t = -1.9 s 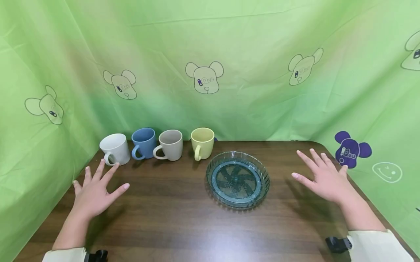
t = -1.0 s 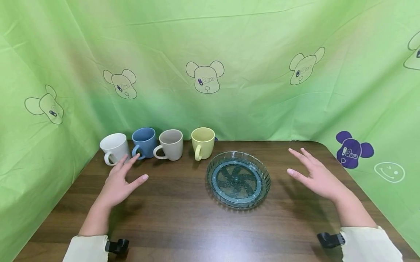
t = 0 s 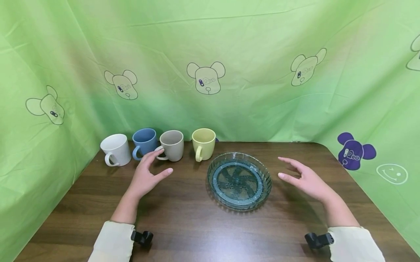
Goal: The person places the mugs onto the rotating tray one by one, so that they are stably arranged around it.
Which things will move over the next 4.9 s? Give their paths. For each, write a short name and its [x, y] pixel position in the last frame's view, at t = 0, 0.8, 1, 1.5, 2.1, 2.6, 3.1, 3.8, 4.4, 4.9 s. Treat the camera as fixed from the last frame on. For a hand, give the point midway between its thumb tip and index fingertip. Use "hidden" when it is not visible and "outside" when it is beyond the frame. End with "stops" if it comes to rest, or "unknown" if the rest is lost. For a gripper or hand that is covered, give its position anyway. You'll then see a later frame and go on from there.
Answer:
yellow mug: [204, 143] [204, 143] [204, 143] [204, 143] [204, 144] [204, 144] [205, 145] [208, 142] [218, 142] [230, 144]
left hand: [178, 160] [197, 157] [200, 156] [206, 153] [212, 152] [210, 154] [205, 152] [205, 147] [212, 146] [223, 148]
right hand: [290, 166] [282, 171] [279, 172] stops

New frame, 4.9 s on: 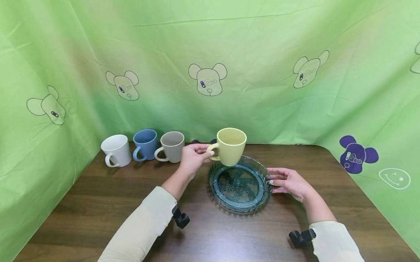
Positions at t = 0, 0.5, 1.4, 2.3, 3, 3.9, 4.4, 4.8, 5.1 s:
yellow mug: [231, 146] [239, 149] [239, 155] [238, 156] [238, 155] [247, 157] stops
left hand: [224, 149] [232, 151] [231, 155] [230, 153] [227, 153] [225, 155] [222, 158] [219, 158] [217, 158]
right hand: [280, 176] [279, 176] [280, 176] [279, 173] [275, 169] [280, 175] [280, 178] [280, 179] [280, 174]

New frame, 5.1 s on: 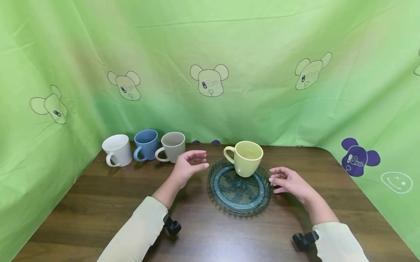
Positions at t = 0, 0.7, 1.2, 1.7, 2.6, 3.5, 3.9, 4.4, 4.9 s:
left hand: [218, 159] [212, 159] [204, 159] [192, 158] [171, 154] [167, 153] [170, 154] stops

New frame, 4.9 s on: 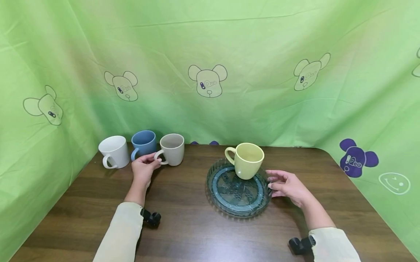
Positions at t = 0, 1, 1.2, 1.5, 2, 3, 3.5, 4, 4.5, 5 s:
gray-beige mug: [172, 149] [183, 150] [186, 149] [191, 151] [197, 152] [211, 154] [218, 159] [227, 169] stops
left hand: [170, 157] [177, 157] [180, 156] [183, 156] [188, 156] [200, 156] [208, 159] [216, 164] stops

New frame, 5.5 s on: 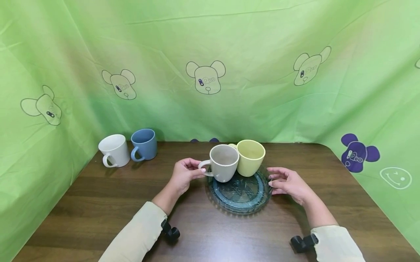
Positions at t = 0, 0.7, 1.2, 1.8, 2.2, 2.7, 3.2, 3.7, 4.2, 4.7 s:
left hand: [215, 168] [218, 173] [218, 170] [215, 166] [207, 166] [197, 164] [190, 163] [177, 160] [163, 158] [152, 154]

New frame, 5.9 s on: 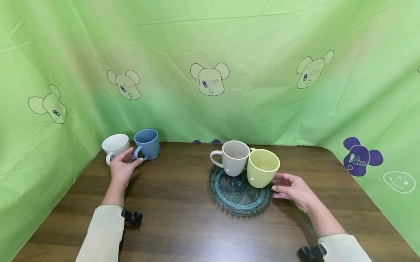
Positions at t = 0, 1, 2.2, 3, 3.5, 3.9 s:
blue mug: [147, 144] [149, 146] [160, 145] [168, 146] [176, 147] [185, 150]
left hand: [149, 154] [148, 155] [157, 156] [162, 156] [168, 158] [175, 160]

